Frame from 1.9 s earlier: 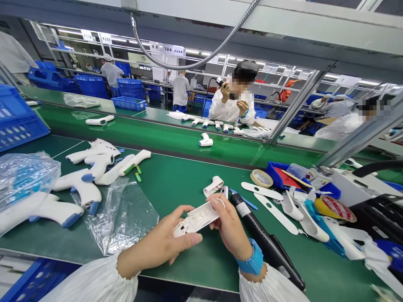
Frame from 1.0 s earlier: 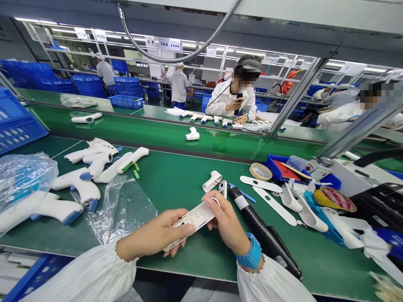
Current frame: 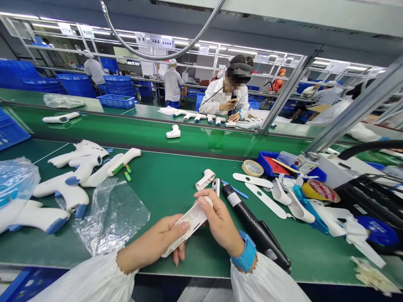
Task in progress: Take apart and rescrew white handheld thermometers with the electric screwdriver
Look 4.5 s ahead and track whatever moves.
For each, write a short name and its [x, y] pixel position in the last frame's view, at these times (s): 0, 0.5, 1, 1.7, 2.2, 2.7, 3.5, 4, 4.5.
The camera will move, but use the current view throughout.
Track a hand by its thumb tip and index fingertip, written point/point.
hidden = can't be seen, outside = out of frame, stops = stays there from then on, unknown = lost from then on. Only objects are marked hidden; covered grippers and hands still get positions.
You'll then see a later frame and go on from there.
long white thermometer shell with round hole: [189, 223] [188, 178] [188, 180] [186, 183] [188, 188] [187, 186] [189, 187] [195, 192] [195, 193]
black electric screwdriver: [253, 225] [253, 225] [330, 193] [269, 149] [285, 179] [282, 181] [276, 191] [260, 198] [252, 201]
left hand: [191, 222]/[191, 235] [197, 176]/[200, 178] [195, 177]/[196, 177] [198, 180]/[196, 182] [202, 184]/[203, 187] [203, 185]/[201, 187] [194, 176]/[200, 185] [193, 178]/[205, 190] [197, 177]/[205, 194]
right hand: [200, 200]/[196, 197] [268, 215]/[247, 210] [307, 182]/[308, 168] [263, 139]/[268, 141] [301, 167]/[282, 163] [294, 173]/[278, 166] [296, 190]/[282, 173] [271, 210]/[267, 184] [257, 221]/[256, 190]

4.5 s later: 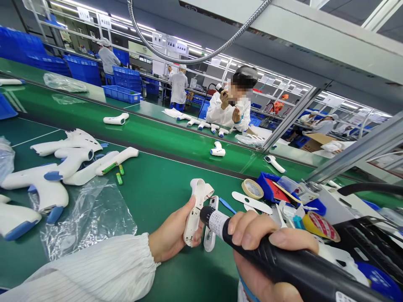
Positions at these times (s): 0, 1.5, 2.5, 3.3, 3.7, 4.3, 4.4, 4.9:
long white thermometer shell with round hole: [195, 213] [190, 206] [185, 199] [185, 196] [188, 203] [193, 211] stops
black electric screwdriver: [283, 260] [298, 187] [317, 215] [293, 219] [304, 239] [282, 255] [275, 258] [270, 273]
left hand: [199, 195]/[205, 216] [202, 198]/[203, 208] [202, 199]/[200, 199] [203, 201]/[197, 198] [188, 187]/[200, 201] [192, 193]/[202, 210] [191, 193]/[202, 210] [193, 195]/[200, 216]
right hand: [295, 297]/[288, 244] [291, 175]/[297, 177] [345, 205]/[323, 197] [314, 214]/[291, 202] [332, 244]/[307, 216] [294, 279]/[287, 237] outside/[279, 252] outside/[268, 258]

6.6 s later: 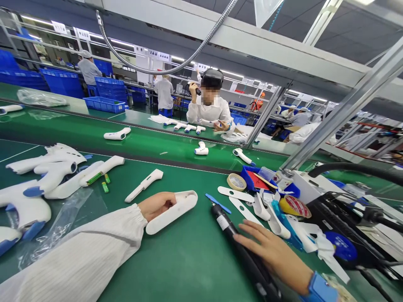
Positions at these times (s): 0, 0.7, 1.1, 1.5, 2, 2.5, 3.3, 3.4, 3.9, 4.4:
black electric screwdriver: [242, 250] [237, 235] stops
white thermometer shell with circuit board and wires: [171, 212] [171, 228] [189, 240] hidden hidden hidden hidden hidden hidden [185, 197]
short white thermometer head cover: hidden [191, 202] [180, 198] [168, 203] [167, 201] [168, 201] [168, 196] [168, 197] [168, 196] [170, 190]
left hand: [179, 201]/[182, 199] [198, 200]/[196, 198] [191, 195]/[190, 197] [176, 191]/[181, 196] [176, 191]/[180, 190] [175, 191]/[179, 193] [176, 189]/[178, 187] [176, 189]/[177, 187] [177, 187]/[180, 188] [181, 191]/[186, 192]
right hand: [256, 243]/[236, 240] [174, 237]/[173, 223] [172, 231]/[181, 232] [181, 203]/[181, 205] [176, 199]/[175, 205] [176, 201]/[178, 201] [173, 202]/[172, 206] [173, 201]/[172, 206] [177, 194]/[179, 197] [181, 195]/[177, 197]

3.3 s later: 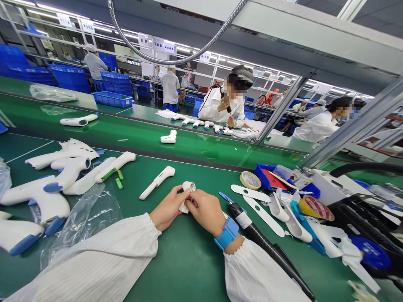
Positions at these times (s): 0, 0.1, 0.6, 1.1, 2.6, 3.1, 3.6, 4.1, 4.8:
long white thermometer shell with round hole: [157, 182] [157, 182] [157, 182] [157, 182] [158, 178] [187, 181] [189, 187] stops
left hand: [191, 188]/[191, 185] [191, 188]/[191, 185] [191, 185]/[194, 186] [198, 190]/[203, 191] [162, 181]/[151, 183] [195, 190]/[190, 185] [195, 200]/[193, 189] stops
right hand: [188, 201]/[187, 205] [188, 200]/[187, 205] [192, 192]/[193, 196] [197, 195]/[194, 196] [197, 194]/[195, 191] [201, 193]/[200, 188] [196, 194]/[194, 191] [195, 194]/[194, 191] [193, 193]/[190, 190]

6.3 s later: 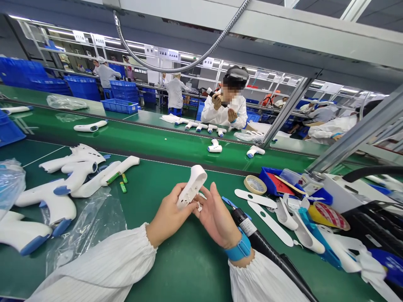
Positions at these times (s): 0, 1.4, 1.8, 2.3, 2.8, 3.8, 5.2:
long white thermometer shell with round hole: [191, 187] [178, 185] [179, 185] [185, 192] [190, 192] [191, 194] [194, 194]
tiny white plastic button: [200, 208] [192, 199] [190, 199] [200, 192] [197, 194] [194, 194] [198, 192]
left hand: [195, 202]/[194, 188] [192, 192]/[185, 190] [192, 192]/[184, 190] [195, 196]/[192, 195] [198, 204]/[197, 195] [197, 207]/[197, 197] [198, 207]/[199, 196]
right hand: [212, 181]/[194, 180] [193, 200]/[190, 200] [192, 202]/[189, 197] [201, 195]/[199, 192] [199, 195]/[197, 194] [197, 196]/[194, 194] [200, 194]/[198, 189]

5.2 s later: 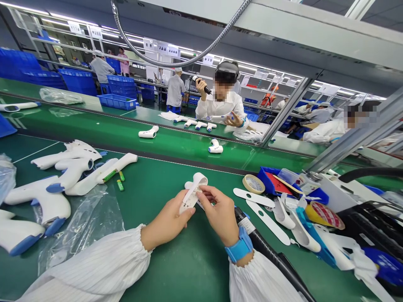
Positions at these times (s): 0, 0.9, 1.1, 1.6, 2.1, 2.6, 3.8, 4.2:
long white thermometer shell with round hole: [193, 193] [180, 179] [180, 179] [183, 183] [191, 191] stops
tiny white plastic button: [197, 190] [188, 201] [189, 201] [189, 203] [197, 192] [195, 193] [193, 193] hidden
left hand: [197, 206]/[198, 195] [190, 192]/[185, 182] [189, 192]/[186, 182] [192, 194]/[188, 187] [197, 204]/[196, 193] [197, 206]/[196, 193] [197, 205]/[195, 191] [194, 206]/[197, 188]
right hand: [199, 192]/[197, 188] [190, 203]/[186, 196] [192, 203]/[188, 200] [192, 206]/[189, 204] [200, 195]/[199, 192] [197, 195]/[197, 192] [194, 194]/[197, 187] [195, 195]/[197, 188]

